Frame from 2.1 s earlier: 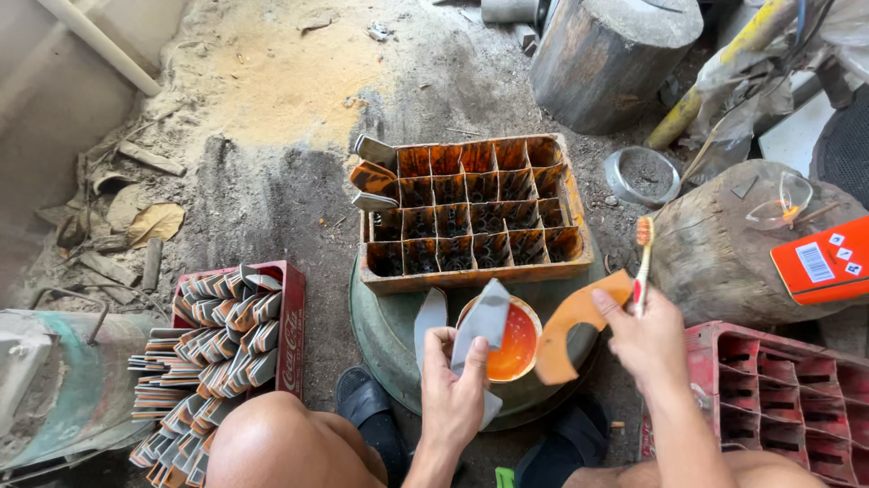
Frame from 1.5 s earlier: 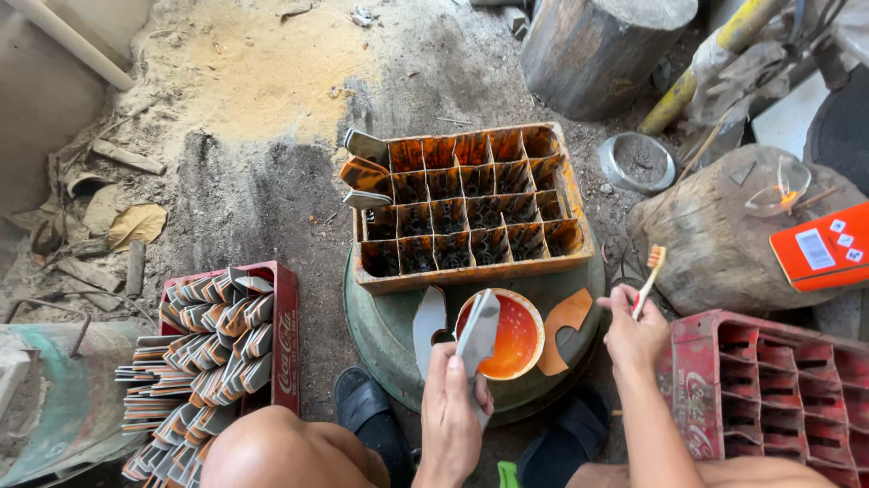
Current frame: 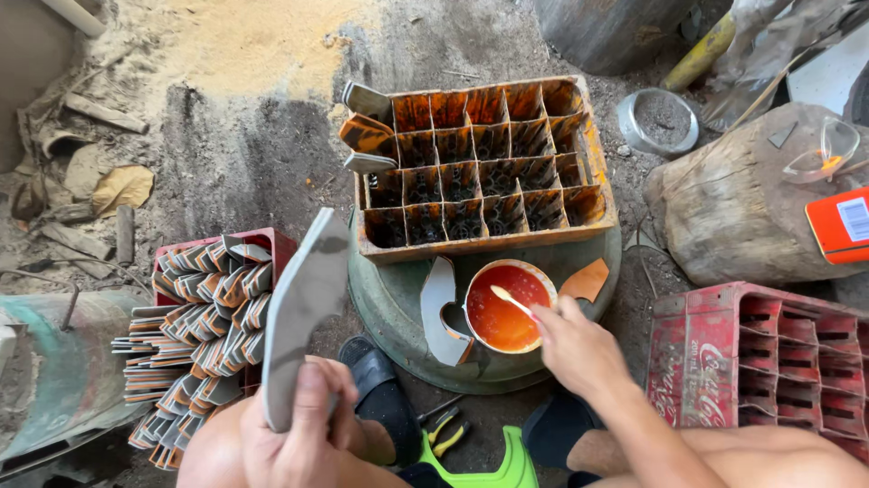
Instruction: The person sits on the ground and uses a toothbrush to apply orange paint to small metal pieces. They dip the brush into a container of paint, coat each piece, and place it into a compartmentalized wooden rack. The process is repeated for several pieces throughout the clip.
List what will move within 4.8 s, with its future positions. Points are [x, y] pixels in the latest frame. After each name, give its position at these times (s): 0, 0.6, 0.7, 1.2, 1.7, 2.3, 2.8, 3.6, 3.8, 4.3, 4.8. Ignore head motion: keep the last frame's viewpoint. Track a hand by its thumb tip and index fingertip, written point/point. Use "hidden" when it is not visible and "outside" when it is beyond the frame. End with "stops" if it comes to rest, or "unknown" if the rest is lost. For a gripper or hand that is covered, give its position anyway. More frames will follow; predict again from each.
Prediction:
red and white toothbrush: [525, 310] [524, 326] [538, 297] [506, 346] [521, 330] [572, 279] [524, 272] [542, 270] [497, 315] [541, 262] [544, 291]
stack of curved grey pieces: [301, 312] [367, 317] [360, 312] [381, 311] [375, 304] [417, 323] [431, 309] [434, 308] [444, 310] [435, 307] [431, 316]
left hand: [313, 364]/[339, 380] [355, 372]/[379, 386] [353, 374]/[377, 385] [381, 371]/[398, 383] [345, 366]/[388, 379] [387, 349]/[430, 379] [402, 347]/[446, 375] [416, 353]/[451, 373] [424, 356]/[456, 373] [414, 356]/[447, 376] [403, 357]/[445, 384]
right hand: [540, 327]/[535, 312] [536, 337]/[526, 326] [557, 326]/[551, 306] [523, 361]/[513, 343] [545, 347]/[526, 342] [601, 314]/[578, 286] [527, 297]/[529, 272] [542, 300]/[543, 274] [512, 328]/[510, 301] [540, 292]/[542, 265] [545, 303]/[548, 274]

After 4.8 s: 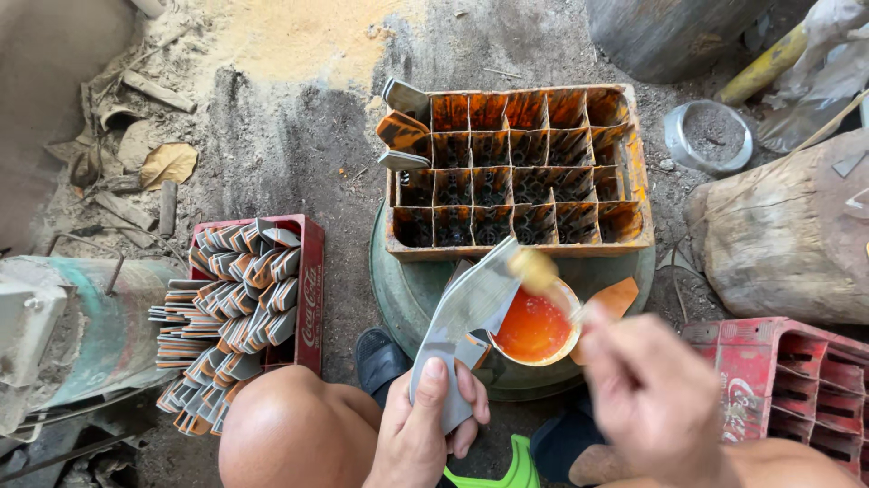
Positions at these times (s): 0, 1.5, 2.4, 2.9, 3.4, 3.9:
red and white toothbrush: [581, 312] [502, 387] [512, 367] [526, 334] [538, 346] [532, 304]
stack of curved grey pieces: [460, 323] [453, 332] [452, 333] [435, 327] [432, 318] [441, 324]
left hand: [429, 360]/[467, 392] [362, 377]/[465, 392] [352, 387]/[465, 391] [341, 371]/[450, 386] [339, 361]/[445, 381] [376, 358]/[450, 387]
right hand: [581, 325]/[587, 296] [528, 406]/[507, 372] [527, 378]/[519, 348] [539, 360]/[540, 329] [556, 353]/[556, 323] [540, 329]/[543, 301]

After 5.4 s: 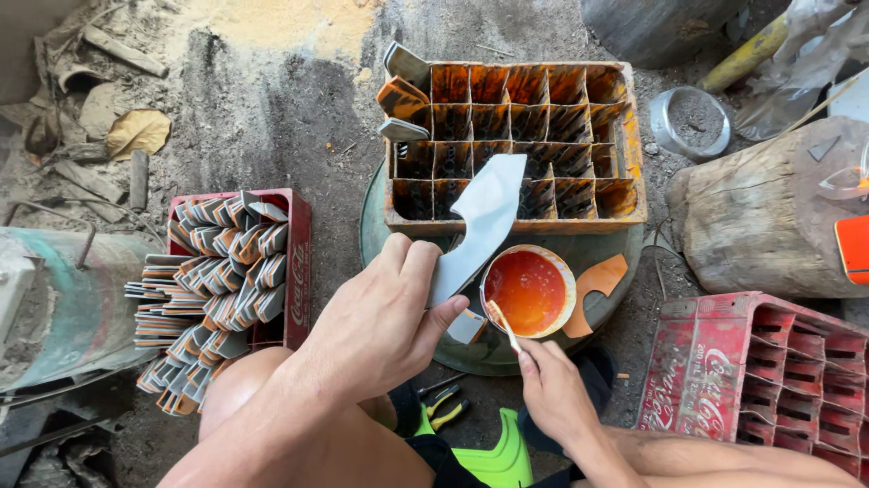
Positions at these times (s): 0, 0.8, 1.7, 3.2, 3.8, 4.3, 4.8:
red and white toothbrush: [515, 342] [636, 302] [590, 282] [555, 300] [577, 286] [522, 329] [594, 280]
stack of curved grey pieces: [482, 239] [517, 257] [517, 259] [513, 260] [504, 252] stops
left hand: [464, 304]/[436, 268] [500, 315]/[460, 285] [493, 318]/[469, 277] [496, 318]/[467, 282] [502, 323]/[455, 269] [454, 289]/[450, 203] [484, 306]/[455, 203]
right hand: [524, 355]/[519, 337] [638, 330]/[638, 284] [604, 311]/[592, 269] [580, 318]/[575, 283] [585, 317]/[582, 273] [545, 353]/[537, 311] [600, 328]/[603, 292]

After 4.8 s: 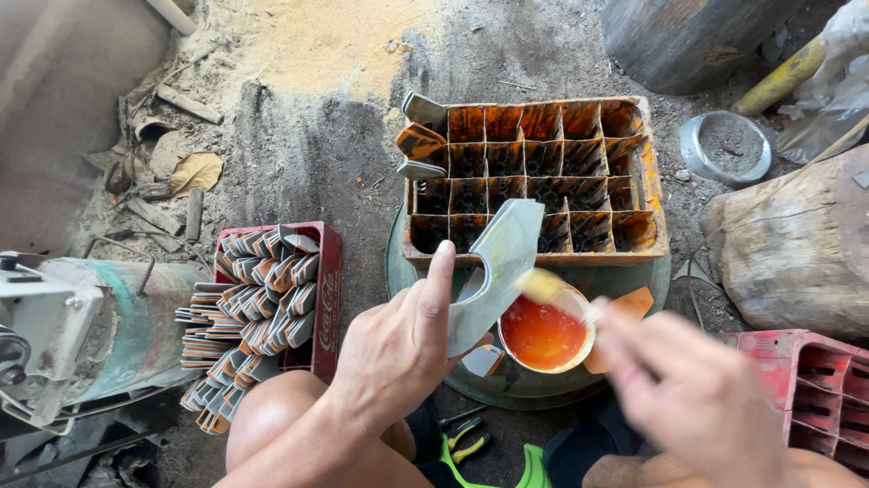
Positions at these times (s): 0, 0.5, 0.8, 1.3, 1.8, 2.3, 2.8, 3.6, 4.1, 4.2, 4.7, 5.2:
red and white toothbrush: [592, 313] [542, 407] [544, 411] [603, 336] [588, 326] [577, 373] [605, 328] [616, 311] [590, 344] [560, 350] [612, 304] [600, 345]
stack of curved grey pieces: [494, 282] [522, 396] [488, 386] [528, 344] [520, 377] [525, 377] [526, 380] [500, 370] [491, 368] [492, 370] [509, 380] [501, 376]
left hand: [479, 339]/[441, 244] [487, 445]/[511, 310] [495, 452]/[507, 279] [545, 413]/[526, 330] [514, 437]/[546, 384] [514, 442]/[549, 396] [516, 452]/[551, 407] [496, 445]/[527, 389] [493, 453]/[524, 389] [493, 451]/[524, 391] [507, 458]/[539, 400] [498, 453]/[533, 399]
right hand: [599, 362]/[601, 325] [537, 440]/[533, 395] [539, 435]/[535, 396] [541, 374]/[561, 355] [602, 352]/[590, 314] [605, 393]/[585, 354] [628, 369]/[616, 327] [629, 342]/[623, 301] [606, 362]/[600, 325] [586, 375]/[575, 334] [627, 344]/[620, 298] [618, 364]/[613, 320]

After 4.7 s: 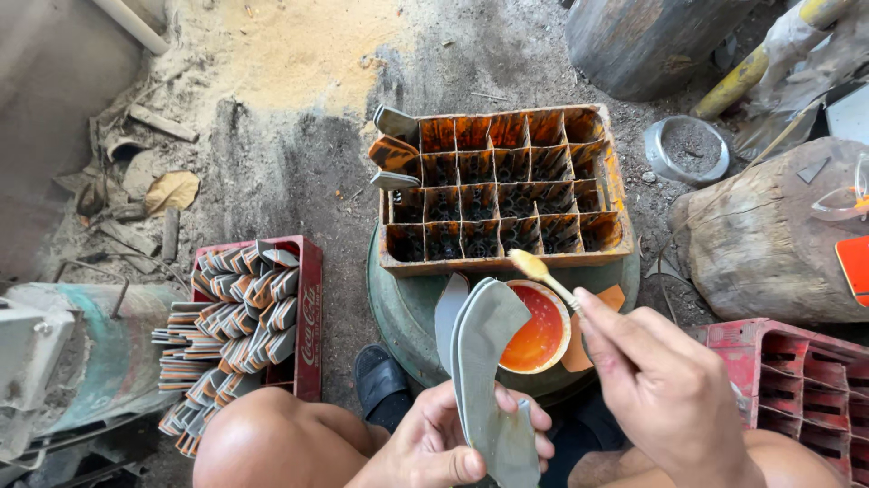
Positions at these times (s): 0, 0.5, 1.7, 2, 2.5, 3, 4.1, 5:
red and white toothbrush: [576, 304] [564, 342] [524, 373] [517, 381] [620, 327] [554, 288] [532, 303] [549, 283]
stack of curved grey pieces: [479, 380] [472, 377] [437, 295] [443, 294] [455, 297] [464, 305] [464, 317] [467, 320]
left hand: [476, 455]/[509, 399] [467, 450]/[504, 398] [406, 346]/[412, 293] [410, 346]/[418, 294] [414, 348]/[429, 303] [403, 350]/[436, 299] [401, 358]/[436, 310] [403, 360]/[438, 318]
right hand: [591, 341]/[583, 297] [582, 360]/[574, 318] [535, 385]/[532, 363] [529, 396]/[525, 381] [635, 357]/[613, 331] [565, 317]/[557, 282] [556, 327]/[540, 293] [567, 315]/[555, 282]

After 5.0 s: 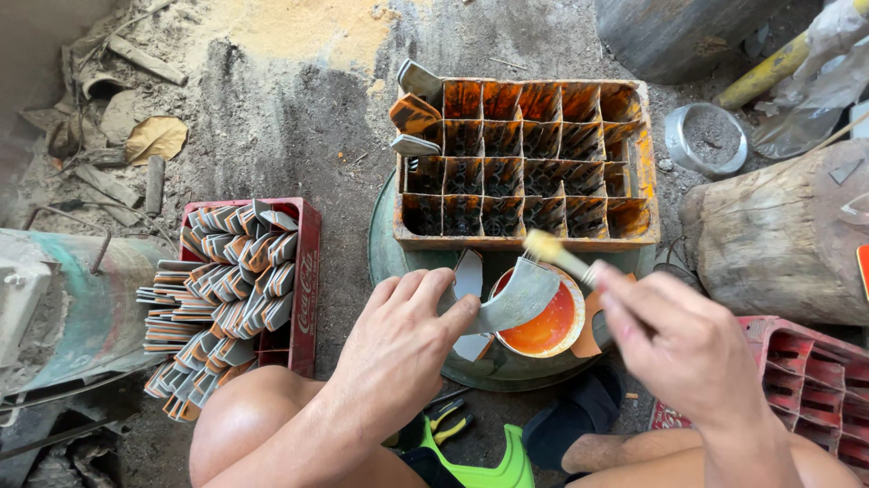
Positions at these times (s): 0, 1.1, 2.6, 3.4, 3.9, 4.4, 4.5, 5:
red and white toothbrush: [592, 275] [630, 280] [630, 322] [644, 312] [635, 280] [621, 293] [640, 285] [617, 277]
stack of curved grey pieces: [500, 309] [493, 287] [537, 350] [518, 339] [542, 350] [543, 352] [544, 339] [512, 324]
left hand: [428, 348]/[469, 305] [423, 333]/[459, 281] [510, 403]/[554, 378] [496, 408]/[541, 370] [526, 425]/[536, 368] [514, 414]/[538, 327] [517, 395]/[498, 281] [464, 368]/[452, 265]
right hand: [608, 309]/[599, 275] [625, 311]/[623, 277] [647, 344]/[638, 301] [635, 329]/[632, 282] [642, 328]/[593, 279] [585, 343]/[569, 275] [601, 328]/[586, 266] [605, 314]/[572, 255]

